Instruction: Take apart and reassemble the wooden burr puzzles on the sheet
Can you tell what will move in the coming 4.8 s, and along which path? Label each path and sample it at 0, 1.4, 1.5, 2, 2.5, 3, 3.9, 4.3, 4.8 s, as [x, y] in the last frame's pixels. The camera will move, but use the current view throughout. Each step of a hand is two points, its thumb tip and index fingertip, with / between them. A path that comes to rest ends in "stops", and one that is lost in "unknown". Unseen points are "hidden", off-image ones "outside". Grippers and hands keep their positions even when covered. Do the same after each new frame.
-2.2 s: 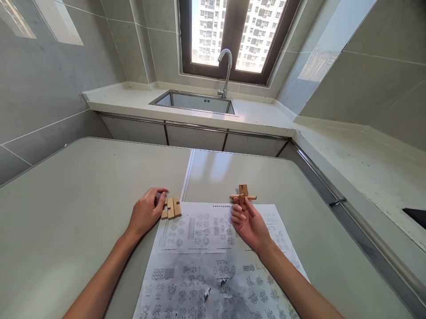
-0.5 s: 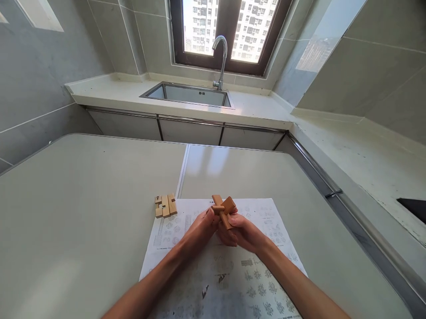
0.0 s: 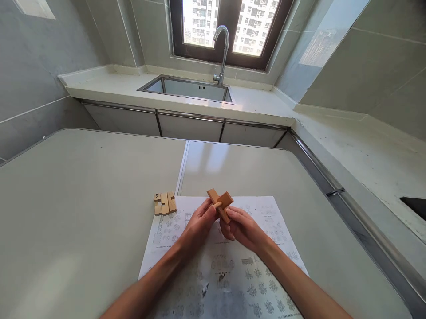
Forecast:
flat brown wooden piece with closed slot: [218, 206] [211, 203] [210, 201] [211, 202] [221, 195] [220, 198] [223, 197] [227, 212] [228, 214]
flat brown wooden piece with C notch: [217, 206] [223, 211] [221, 209] [218, 214] [227, 205] [223, 205] [226, 206] [220, 204] [219, 210]
flat brown wooden piece with side notch: [226, 199] [224, 199] [223, 199] [224, 205] [231, 197] [230, 199] [235, 200] [228, 206] [226, 207]
left hand: [214, 206]/[229, 200] [229, 218]/[215, 194] [226, 215]/[215, 195] [227, 217]/[218, 197] [227, 215]/[217, 193] [216, 205]/[218, 193] [216, 203]/[227, 196] [222, 225]/[224, 194] [230, 237]/[227, 195]
right hand: [227, 210]/[224, 221] [231, 206]/[229, 208] [229, 207]/[226, 208] [225, 214]/[222, 221] [230, 210]/[235, 220] [229, 212]/[224, 218] [232, 211]/[231, 223] [228, 221]/[230, 230] [228, 223]/[220, 217]

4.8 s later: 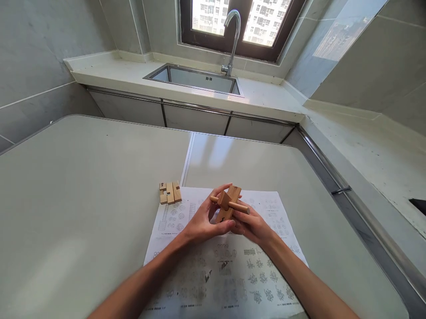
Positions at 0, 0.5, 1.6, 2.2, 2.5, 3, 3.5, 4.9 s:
flat brown wooden piece with closed slot: [233, 205] [226, 187] [230, 189] [228, 189] [233, 190] [235, 191] [230, 189] [228, 187]
flat brown wooden piece with C notch: [224, 200] [234, 197] [238, 200] [238, 200] [242, 203] [243, 203] [239, 198] [237, 197]
flat brown wooden piece with side notch: [231, 198] [237, 187] [231, 200] [229, 201] [232, 204] [231, 205] [228, 202] [225, 197]
left hand: [235, 225]/[232, 186] [226, 195]/[223, 199] [227, 197]/[224, 206] [225, 197]/[220, 206] [230, 201]/[223, 210] [228, 201]/[224, 209] [226, 199]/[222, 207] [222, 195]/[220, 203]
right hand: [233, 213]/[224, 207] [234, 200]/[230, 201] [238, 208]/[234, 187] [242, 206]/[229, 187] [246, 210]/[235, 190] [247, 208]/[237, 191] [243, 203]/[235, 184] [237, 199]/[232, 199]

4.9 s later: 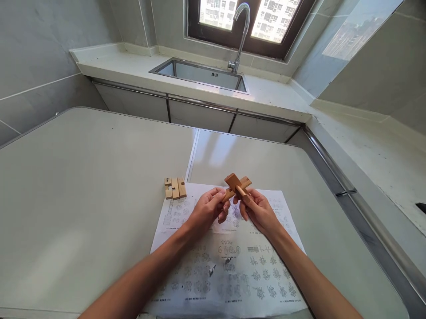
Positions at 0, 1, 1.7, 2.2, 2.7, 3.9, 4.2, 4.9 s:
flat brown wooden piece with closed slot: [234, 183] [228, 179] [232, 191] [229, 195] [237, 198] [231, 208] [231, 217] [225, 214]
flat brown wooden piece with C notch: [242, 193] [246, 177] [237, 186] [236, 190] [243, 194] [250, 185] [240, 188] [234, 194]
flat brown wooden piece with side notch: [230, 193] [226, 186] [220, 193] [218, 192] [219, 191] [232, 199] [231, 198] [220, 192]
left hand: [228, 191]/[225, 198] [225, 188]/[227, 190] [231, 197]/[232, 200] [229, 194]/[224, 202] [236, 196]/[232, 205] [232, 196]/[228, 205] [234, 206]/[228, 211] [221, 199]/[214, 194]
right hand: [243, 195]/[237, 195] [253, 184]/[250, 189] [235, 199]/[234, 201] [233, 201]/[233, 203] [252, 187]/[233, 192] [253, 184]/[249, 190] [245, 188]/[239, 185] [237, 193]/[234, 188]

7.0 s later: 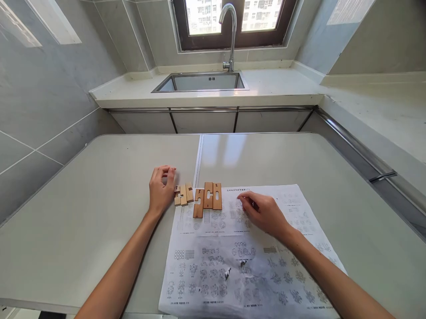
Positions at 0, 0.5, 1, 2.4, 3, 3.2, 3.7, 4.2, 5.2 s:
left hand: [173, 169]/[176, 170] [174, 172]/[175, 176] [175, 178]/[164, 185] [175, 176]/[161, 186] [174, 179]/[160, 188] [173, 183]/[161, 188] [174, 182]/[161, 187] [174, 180]/[161, 187] [171, 188]/[172, 192]
right hand: [243, 200]/[240, 204] [242, 200]/[239, 204] [241, 202]/[248, 212] [241, 203]/[256, 213] [240, 205]/[256, 215] [241, 206]/[256, 215] [242, 207]/[257, 217] [244, 207]/[259, 218] [246, 205]/[260, 216]

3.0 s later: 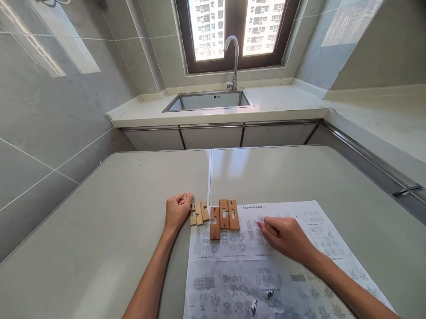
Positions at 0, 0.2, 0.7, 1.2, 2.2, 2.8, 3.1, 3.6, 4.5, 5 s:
pale wooden block with wide notch: [192, 215] [192, 215] [192, 215] [192, 215] [192, 215] [197, 214] [196, 207] [197, 209] [253, 227] [254, 222]
pale notched wooden block: [198, 214] [198, 214] [198, 214] [198, 214] [198, 214] [203, 209] [201, 204] [202, 206] hidden hidden
pale wooden block with small notch: [204, 211] [204, 211] [204, 211] [204, 211] [204, 211] hidden hidden hidden [264, 222] [262, 215]
left hand: [191, 196]/[178, 206] [189, 200]/[178, 206] [191, 199]/[179, 205] [191, 197]/[178, 205] [191, 206]/[190, 210] [216, 228]/[217, 209] [213, 223]/[212, 204] [213, 210]/[208, 196] [280, 240]/[274, 206] [277, 233]/[272, 202]
right hand: [262, 224]/[280, 236] [262, 225]/[280, 235] [264, 226]/[281, 238] [266, 226]/[284, 239] [268, 224]/[285, 236] [268, 224]/[286, 236] [268, 223]/[287, 235] [268, 222]/[285, 234] [275, 221]/[256, 218] [268, 219]/[256, 214]

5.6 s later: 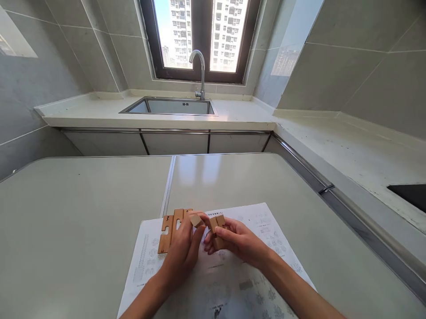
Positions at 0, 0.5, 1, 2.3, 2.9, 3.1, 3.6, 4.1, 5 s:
pale wooden block with wide notch: [197, 221] [199, 219] [203, 221] [216, 226] [218, 226] [219, 224] [217, 226] [221, 237] [214, 236]
pale notched wooden block: [214, 224] [218, 217] [216, 224] [231, 220] [231, 219] [230, 218] [230, 217] [224, 227] [223, 232]
pale wooden block with small notch: [221, 224] [225, 220] [222, 226] [236, 216] [236, 217] [237, 217] [232, 212] [224, 212] [229, 229]
left hand: [200, 226]/[207, 221] [194, 220]/[208, 230] [201, 218]/[209, 230] [215, 233]/[219, 223] [207, 225]/[217, 227] [209, 226]/[217, 226] [205, 224]/[212, 225] [210, 229]/[217, 233] [210, 226]/[214, 231]
right hand: [217, 227]/[207, 229] [217, 222]/[214, 219] [217, 227]/[212, 225] [225, 218]/[221, 223] [225, 221]/[219, 222] [226, 220]/[220, 221] [233, 209]/[225, 216] [230, 213]/[219, 210] [221, 242]/[218, 233]

